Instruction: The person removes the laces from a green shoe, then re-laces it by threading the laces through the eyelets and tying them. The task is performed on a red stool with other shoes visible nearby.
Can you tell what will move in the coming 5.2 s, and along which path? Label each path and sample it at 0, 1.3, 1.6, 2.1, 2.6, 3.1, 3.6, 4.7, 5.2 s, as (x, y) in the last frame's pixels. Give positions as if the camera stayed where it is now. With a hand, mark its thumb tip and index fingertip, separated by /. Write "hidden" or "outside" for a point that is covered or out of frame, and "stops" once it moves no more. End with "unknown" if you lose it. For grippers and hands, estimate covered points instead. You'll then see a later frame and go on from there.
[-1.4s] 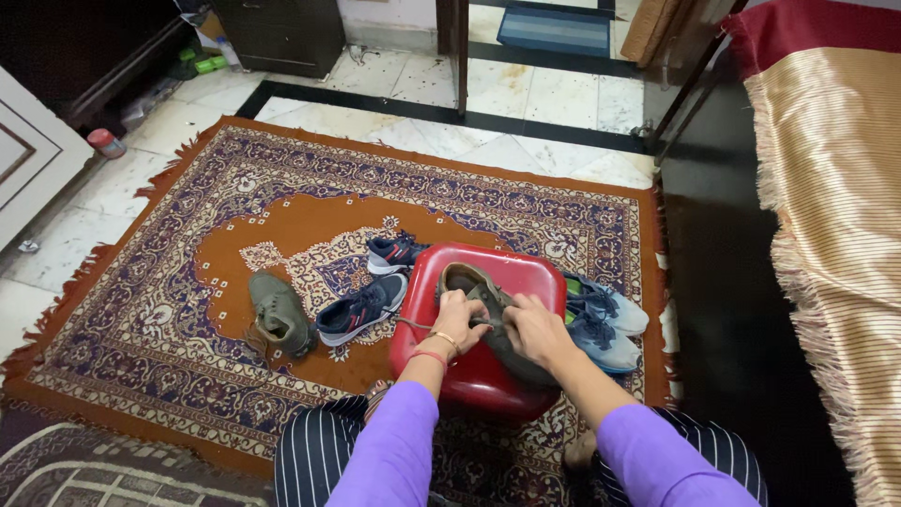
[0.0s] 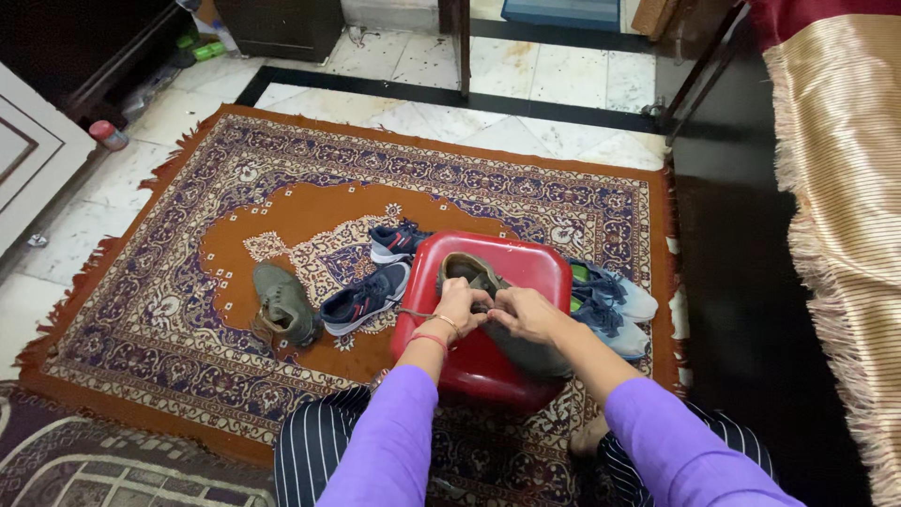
olive green shoelace: (487, 311) (502, 305) (494, 310) (511, 307) (519, 310) (499, 316) (516, 309) (512, 302) (508, 317)
right hand: (495, 316)/(503, 312) (523, 295)/(518, 301) (501, 309)/(511, 318) (525, 302)/(528, 311) (575, 270)/(573, 267) (510, 315)/(512, 319) (536, 304)/(538, 291) (504, 328)/(510, 325) (510, 330)/(515, 330)

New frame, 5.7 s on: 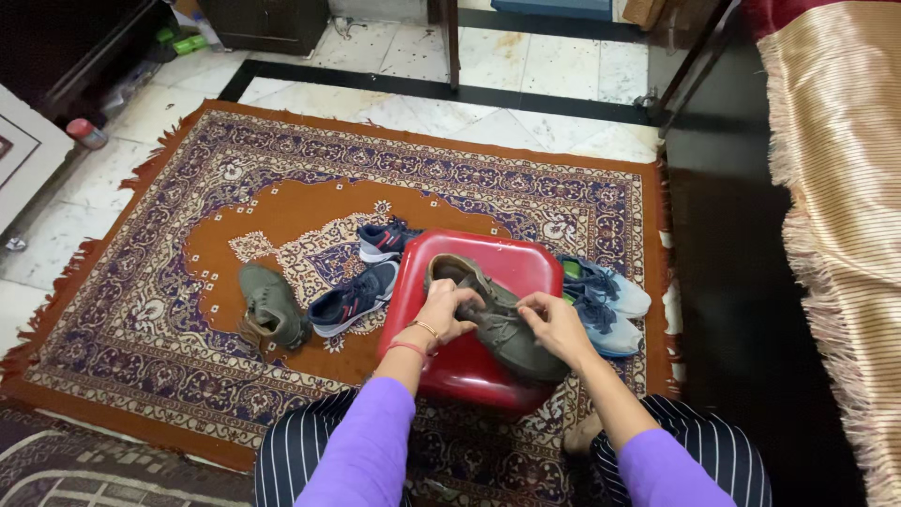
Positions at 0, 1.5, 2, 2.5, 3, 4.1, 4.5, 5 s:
olive green shoelace: (505, 314) (492, 295) (495, 314) (507, 322) (511, 321) (542, 331) (512, 312) (531, 314)
left hand: (475, 331)/(480, 305) (462, 282)/(463, 263) (491, 332)/(494, 318) (493, 333)/(489, 318) (477, 325)/(477, 314) (473, 325)/(471, 312) (477, 328)/(472, 316) (486, 331)/(482, 313)
right hand: (523, 309)/(521, 307) (507, 328)/(514, 325) (504, 329)/(508, 327) (528, 314)/(522, 322) (536, 328)/(527, 332) (605, 329)/(607, 310) (508, 329)/(511, 321) (550, 318)/(552, 311)

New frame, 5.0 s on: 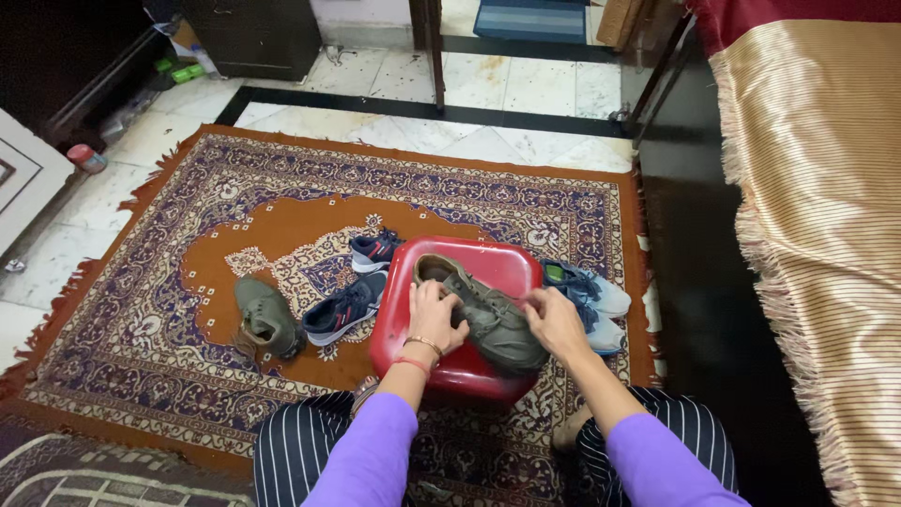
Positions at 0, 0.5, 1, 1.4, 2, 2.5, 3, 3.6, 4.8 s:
olive green shoelace: (504, 307) (495, 304) (510, 289) (525, 302) (499, 326) (498, 330) (504, 339) (494, 318) (469, 286)
left hand: (462, 324)/(458, 308) (477, 301)/(479, 296) (476, 298)/(479, 292) (479, 295)/(476, 289) (478, 295)/(474, 289) (478, 294)/(475, 288) (476, 295)/(478, 286) (481, 319)/(484, 310) (466, 323)/(476, 309)
right hand: (520, 309)/(523, 304) (502, 315)/(505, 313) (485, 316)/(499, 305) (528, 377)/(532, 378) (513, 353)/(521, 352) (490, 310)/(502, 307) (527, 353)/(534, 351) (504, 352)/(506, 334) (496, 335)/(496, 321)

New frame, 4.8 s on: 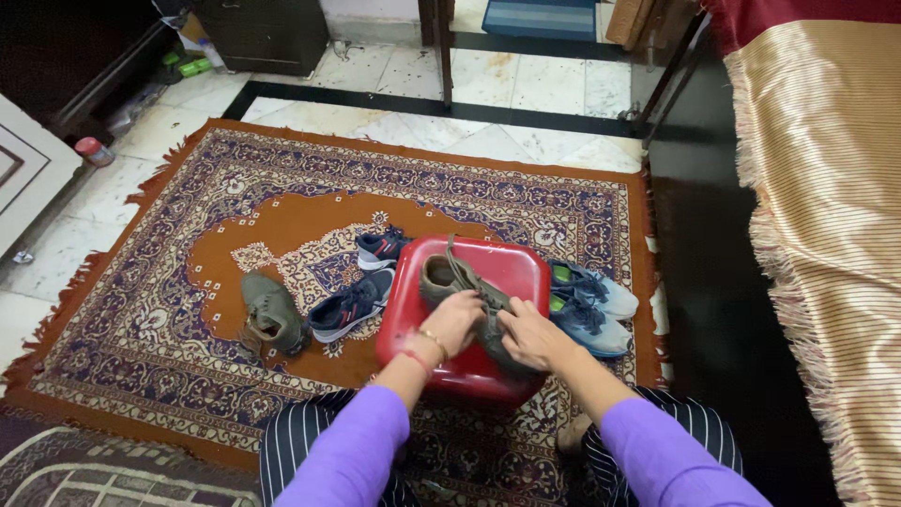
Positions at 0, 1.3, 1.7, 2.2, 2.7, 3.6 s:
olive green shoelace: (476, 289) (562, 322) (499, 305) (519, 313) (510, 311) (510, 308)
right hand: (502, 339)/(503, 325) (686, 325)/(705, 338) (520, 342)/(528, 322) (592, 364)/(592, 366) (513, 351)/(519, 327) (507, 338)/(511, 333)

